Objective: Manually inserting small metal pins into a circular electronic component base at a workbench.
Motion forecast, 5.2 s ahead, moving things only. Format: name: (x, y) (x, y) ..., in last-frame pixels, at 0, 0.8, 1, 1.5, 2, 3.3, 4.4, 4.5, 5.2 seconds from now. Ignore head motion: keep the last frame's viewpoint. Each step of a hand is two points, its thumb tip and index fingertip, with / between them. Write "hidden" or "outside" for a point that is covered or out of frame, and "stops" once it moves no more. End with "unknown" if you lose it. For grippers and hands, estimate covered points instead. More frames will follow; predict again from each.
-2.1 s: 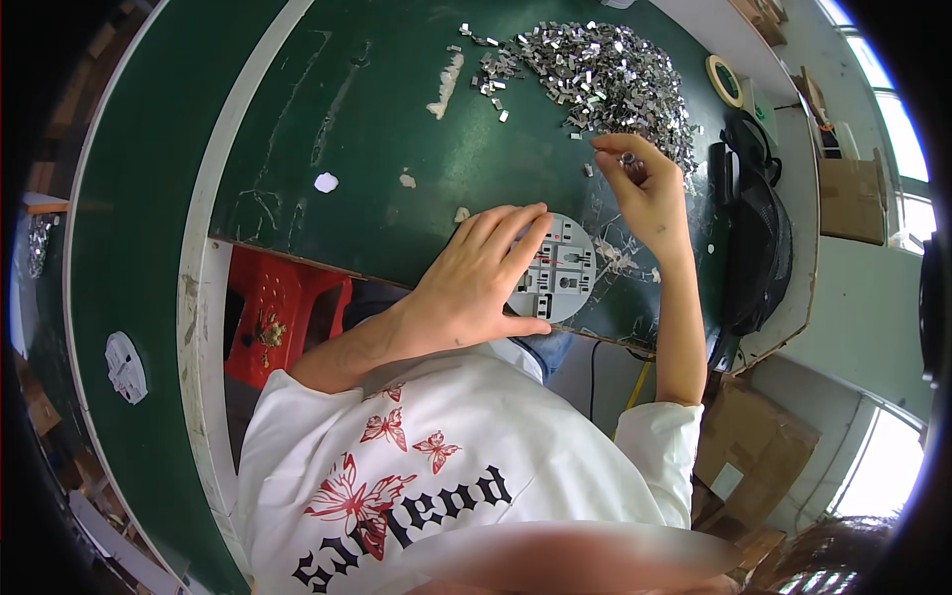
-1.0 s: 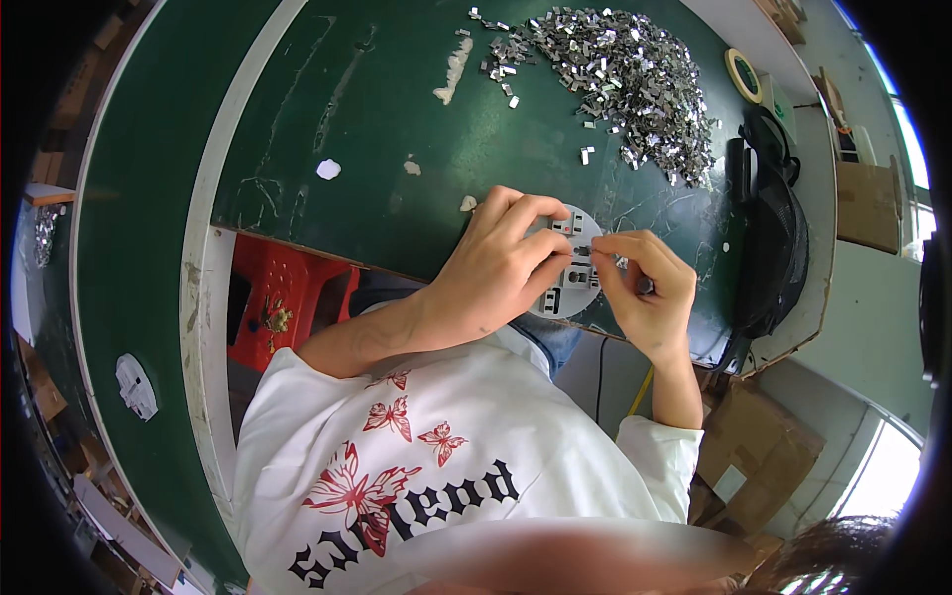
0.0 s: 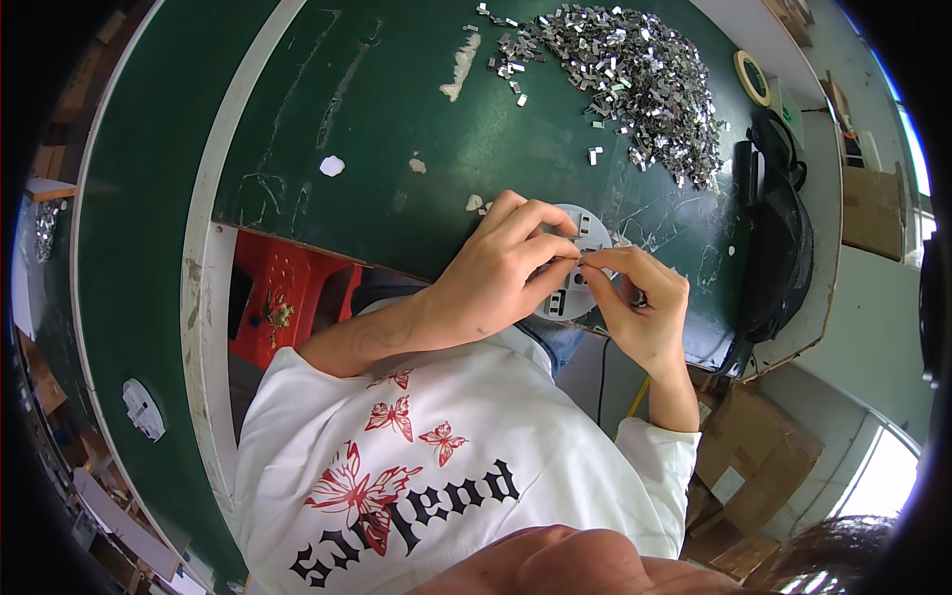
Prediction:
round gray plastic socket base: (564, 262) (551, 255) (545, 256) (541, 262) (550, 260) (574, 298) (576, 275) (578, 276) (92, 136)
small screwdriver with dark red handle: (634, 295) (585, 294) (578, 279) (595, 270) (648, 289) (638, 265) (642, 281) (654, 273) (696, 292)
small metal pin: (579, 260) (560, 253) (556, 251) (555, 254) hidden hidden hidden hidden hidden
left hand: (562, 265)/(570, 253) (543, 258)/(547, 248) (541, 258)/(546, 246) (538, 269)/(546, 249) (554, 319)/(570, 214) (552, 254)/(556, 249) (560, 314)/(579, 203) (556, 308)/(574, 196) outside
right hand: (591, 269)/(593, 261) (592, 278)/(573, 253) (590, 274)/(571, 253) (580, 259)/(589, 272) (660, 266)/(624, 312) (730, 239)/(667, 258) (642, 279)/(618, 291) (663, 278)/(630, 291) (660, 256)/(673, 287)

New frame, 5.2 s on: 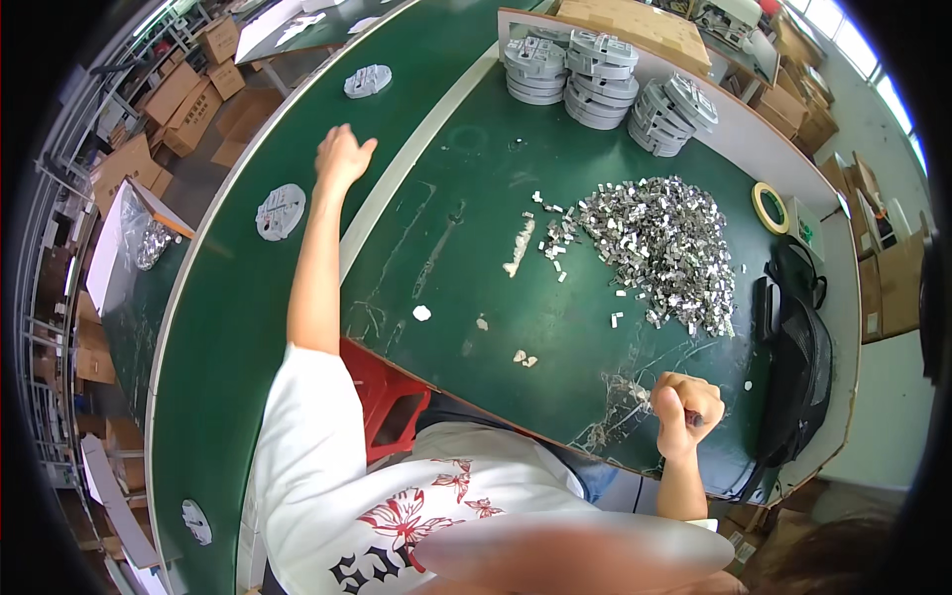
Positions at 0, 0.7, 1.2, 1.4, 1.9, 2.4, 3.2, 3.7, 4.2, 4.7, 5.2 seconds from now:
round gray plastic socket base: (367, 80) (415, 61) (523, 167) (536, 314) (575, 401) (577, 401) (573, 401) (575, 401) stops
small screwdriver with dark red handle: (690, 416) (597, 325) (568, 295) (595, 318) (675, 389) (645, 398) (609, 400) (578, 417) (649, 386) (635, 384) (655, 348)
small metal pin: hidden hidden hidden hidden (626, 373) (594, 393) (577, 391) (570, 391) hidden hidden hidden
left hand: (367, 145)/(342, 127) (401, 82)/(407, 68) (467, 199)/(493, 180) (480, 345)/(506, 333) (525, 423)/(542, 416) (571, 403)/(579, 395) (561, 395)/(567, 385) (558, 394)/(563, 383) (574, 451)/(593, 357) stops
right hand: (655, 389)/(672, 416) (598, 315)/(595, 307) (581, 299)/(575, 284) (603, 309)/(595, 293) (633, 380)/(630, 368) (606, 404)/(604, 397) (600, 398)/(594, 390) (595, 414)/(585, 399) (643, 354)/(637, 408) (629, 359)/(625, 407) (634, 337)/(629, 325)

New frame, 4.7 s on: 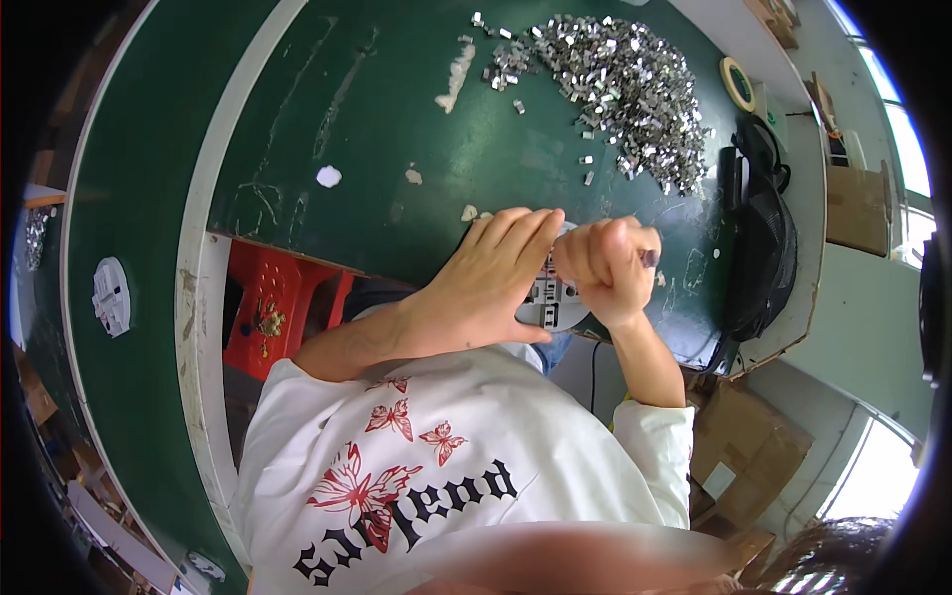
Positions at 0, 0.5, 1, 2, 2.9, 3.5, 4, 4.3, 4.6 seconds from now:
small screwdriver with dark red handle: (634, 259) (629, 210) (621, 197) (642, 257) (618, 326) (612, 326) (597, 316) (581, 306) (561, 290)
small metal pin: (588, 178) (588, 178) (588, 182) (581, 242) (577, 287) (571, 284) (562, 279) (547, 275) (540, 269)
left hand: (544, 331)/(562, 215) (543, 331)/(559, 214) (542, 329)/(556, 214) (570, 258)/(573, 233) (551, 286)/(555, 275) (550, 285)/(555, 275) (541, 286)/(546, 275) (532, 282)/(533, 271) (528, 282)/(530, 270)
right hand: (633, 229)/(614, 284) (603, 195)/(598, 181) (600, 190)/(595, 171) (589, 241)/(592, 234) (578, 291)/(589, 289) (576, 290)/(585, 288) (580, 286)/(580, 280) (579, 286)/(568, 274) (574, 284)/(561, 270)

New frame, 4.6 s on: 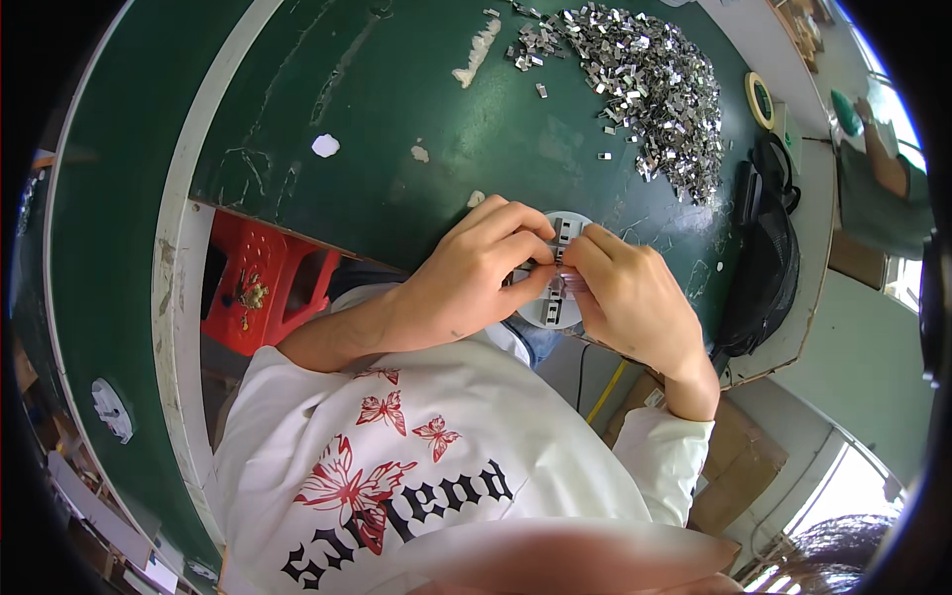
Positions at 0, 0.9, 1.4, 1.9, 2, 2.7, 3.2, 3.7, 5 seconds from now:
round gray plastic socket base: (556, 269) (557, 271) (557, 271) (549, 258) (502, 165) (120, 84) stops
small screwdriver with dark red handle: (573, 284) (656, 276) (650, 305) (639, 274) (664, 285) (596, 272) (588, 271) (613, 242) (662, 214)
left hand: (540, 272)/(544, 261) (545, 296)/(554, 240) (548, 328)/(574, 215) (528, 306)/(558, 183) (488, 234)/(467, 84) outside unknown
right hand: (585, 279)/(576, 264) (619, 260)/(632, 291) (670, 298)/(635, 326) (724, 321)/(686, 331) (740, 325)/(701, 335) (581, 240)/(591, 238) (568, 254)/(592, 246) (588, 223)/(597, 204) (625, 197)/(621, 176)

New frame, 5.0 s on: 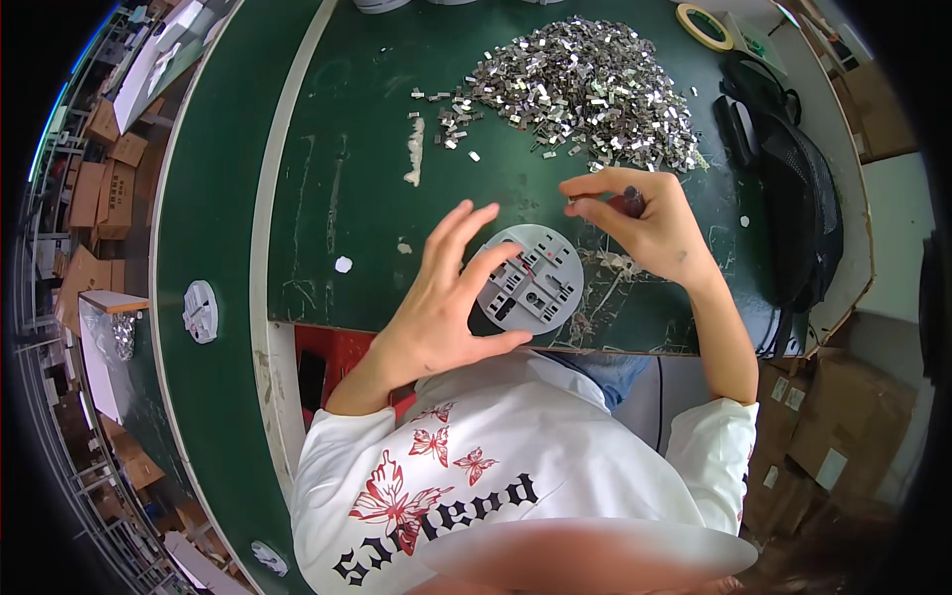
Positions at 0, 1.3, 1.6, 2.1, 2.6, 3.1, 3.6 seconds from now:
round gray plastic socket base: (528, 278) (544, 278) (542, 278) (523, 281) (512, 273) (501, 280) (500, 281)
small screwdriver with dark red handle: (625, 202) (610, 256) (603, 258) (580, 289) (571, 305) (582, 311) (619, 263)
small metal pin: (568, 199) (558, 278) (556, 278) (540, 275) (539, 279) (542, 283) hidden
left hand: (519, 328)/(509, 249) (540, 290)/(544, 276) (538, 290)/(542, 276) (524, 285)/(523, 274) (524, 288)/(523, 275) (527, 293)/(525, 276) (558, 323)/(534, 248)
right hand: (579, 206)/(568, 191) (577, 274)/(566, 268) (576, 273)/(565, 266) (575, 284)/(561, 272) (571, 292)/(562, 277) (584, 299)/(558, 278) (573, 258)/(597, 282)

